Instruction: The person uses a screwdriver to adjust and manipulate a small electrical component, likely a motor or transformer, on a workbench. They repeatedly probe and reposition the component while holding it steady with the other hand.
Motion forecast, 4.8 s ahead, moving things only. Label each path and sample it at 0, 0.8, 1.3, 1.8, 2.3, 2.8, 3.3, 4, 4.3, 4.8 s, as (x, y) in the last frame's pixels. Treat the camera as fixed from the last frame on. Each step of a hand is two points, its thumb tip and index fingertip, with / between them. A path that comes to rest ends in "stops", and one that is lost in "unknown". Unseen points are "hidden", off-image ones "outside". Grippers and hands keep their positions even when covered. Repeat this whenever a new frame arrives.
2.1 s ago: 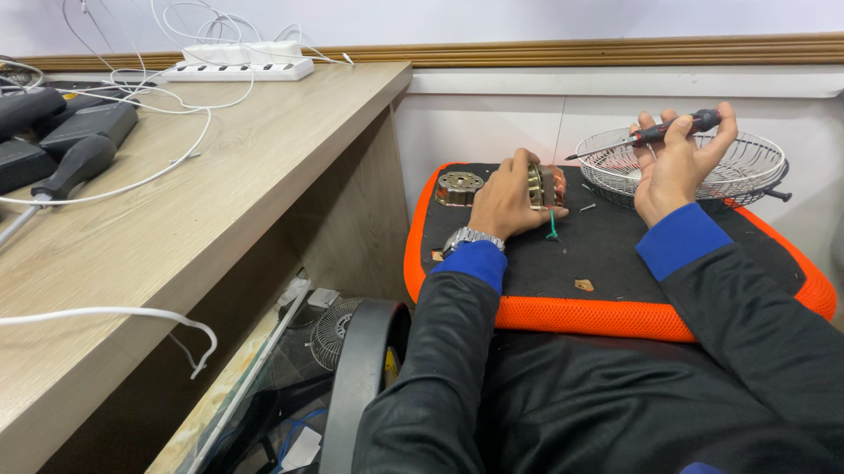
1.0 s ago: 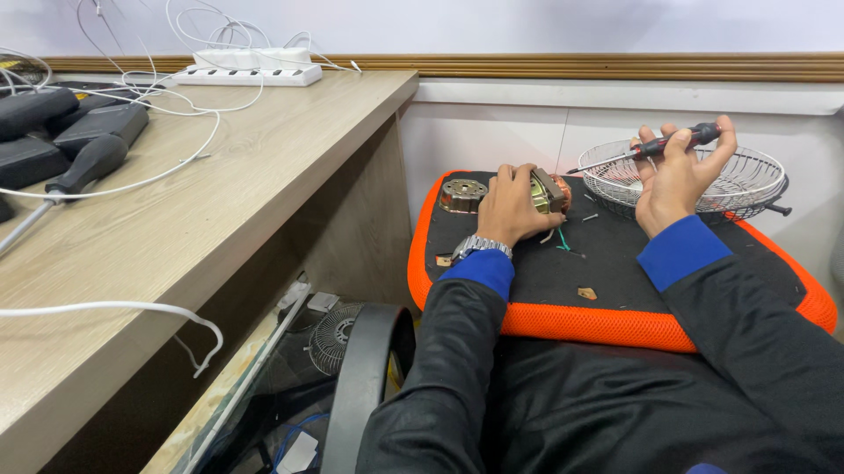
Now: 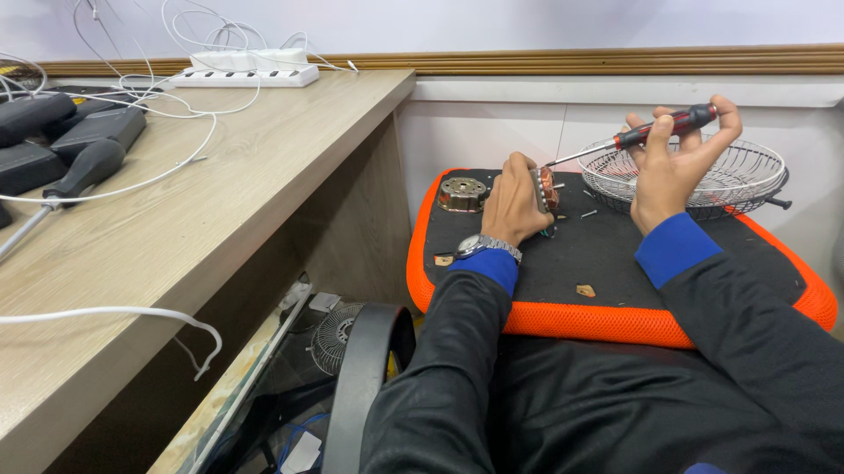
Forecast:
black and red screwdriver: (630, 138) (614, 140) (607, 137) (620, 150) (609, 145) (610, 151) (609, 148) (645, 140) (631, 146) (622, 146)
left hand: (547, 214)/(530, 167) (565, 218)/(530, 170) (556, 217)/(530, 160) (561, 223)/(539, 162) (563, 219)/(533, 162) (557, 215)/(515, 161) (543, 224)/(526, 159) (550, 210)/(534, 153) (548, 210)/(528, 155) (549, 219)/(538, 163)
right hand: (658, 124)/(712, 102) (659, 118)/(690, 97) (662, 124)/(671, 94) (662, 134)/(652, 132) (662, 126)/(670, 113) (657, 125)/(664, 119) (652, 129)/(662, 114) (690, 127)/(724, 106) (674, 127)/(709, 103) (662, 126)/(693, 102)

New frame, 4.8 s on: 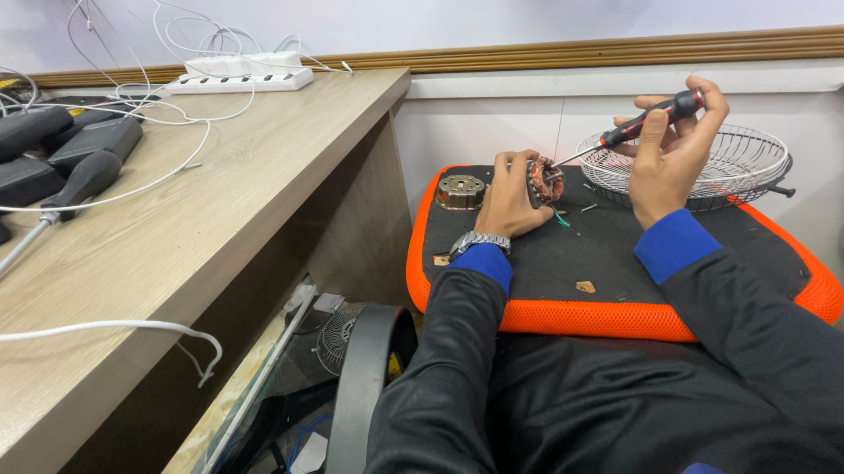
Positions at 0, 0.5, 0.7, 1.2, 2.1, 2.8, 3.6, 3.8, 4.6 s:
right hand: (658, 112)/(689, 87) (667, 100)/(683, 83) (679, 103)/(691, 85) (670, 116)/(687, 98) (670, 106)/(669, 109) (670, 112)/(675, 102) (672, 112)/(680, 94) (663, 106)/(677, 91) (667, 106)/(677, 94)

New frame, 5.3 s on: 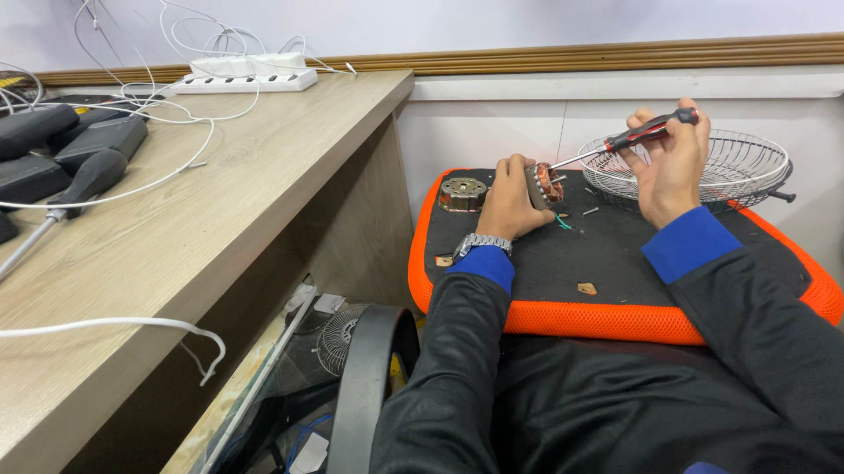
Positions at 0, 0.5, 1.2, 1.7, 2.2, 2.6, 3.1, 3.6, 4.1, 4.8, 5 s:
right hand: (673, 119)/(683, 100) (665, 121)/(681, 105) (672, 125)/(684, 104) (669, 117)/(680, 105) (669, 120)/(677, 111) (670, 116)/(675, 107) (675, 117)/(677, 109) (666, 119)/(677, 107) (660, 117)/(684, 97) (661, 124)/(678, 105) (654, 120)/(679, 97)

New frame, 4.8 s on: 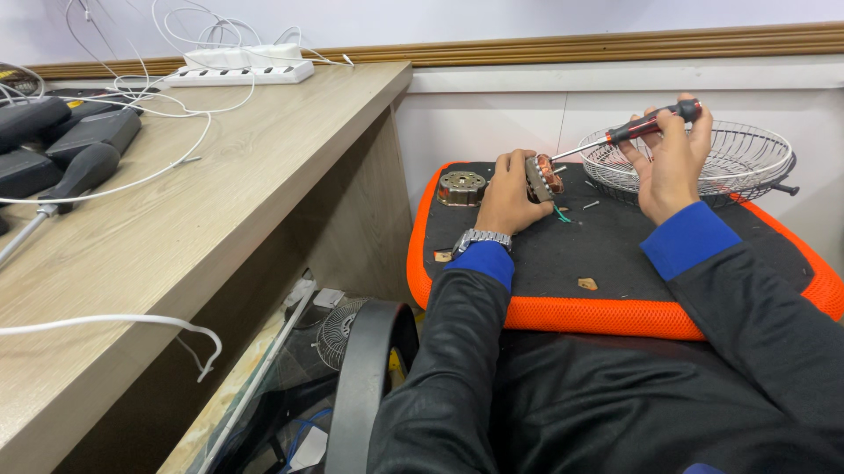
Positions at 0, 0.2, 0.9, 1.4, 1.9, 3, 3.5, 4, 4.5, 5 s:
right hand: (665, 114)/(682, 95) (657, 110)/(683, 87) (660, 108)/(690, 84) (661, 110)/(685, 81) (663, 109)/(681, 90) (659, 108)/(677, 94) (665, 108)/(685, 78) (654, 108)/(678, 85) (651, 106)/(669, 84) (649, 111)/(670, 88)

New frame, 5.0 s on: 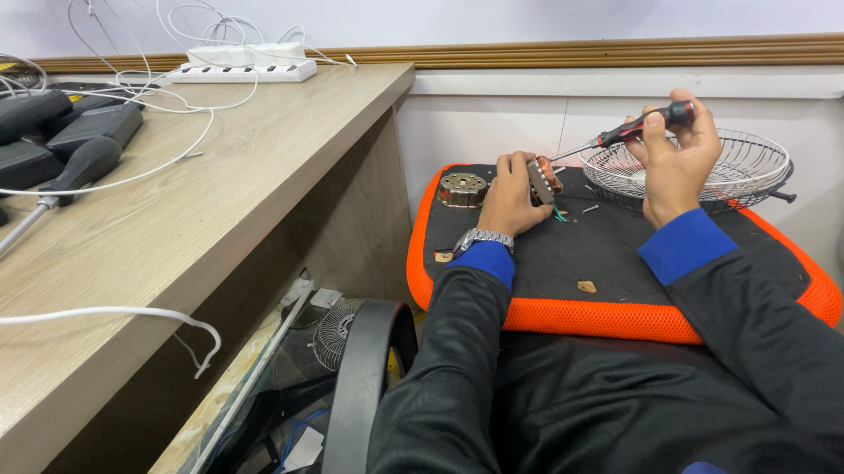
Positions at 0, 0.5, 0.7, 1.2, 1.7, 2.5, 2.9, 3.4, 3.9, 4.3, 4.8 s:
right hand: (650, 116)/(671, 94) (660, 109)/(678, 100) (657, 109)/(677, 97) (663, 113)/(680, 96) (663, 113)/(680, 98) (666, 119)/(675, 108) (663, 115)/(676, 102) (662, 115)/(679, 100) (665, 115)/(684, 98) stops

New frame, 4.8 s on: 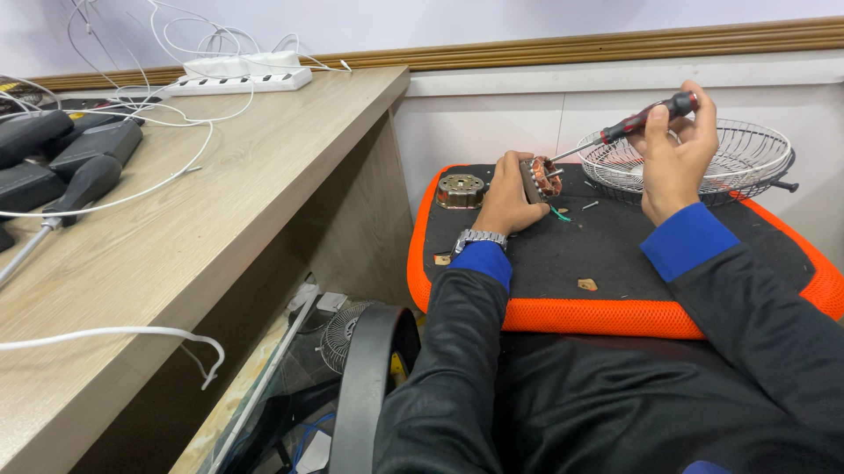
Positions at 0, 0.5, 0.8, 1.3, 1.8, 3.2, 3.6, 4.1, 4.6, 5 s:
right hand: (657, 109)/(683, 86) (662, 118)/(679, 84) (657, 112)/(668, 96) (643, 114)/(678, 88) (653, 115)/(681, 98) (658, 111)/(680, 89) (658, 108)/(673, 90) (637, 116)/(658, 84) (647, 114)/(670, 93) (635, 120)/(654, 86)

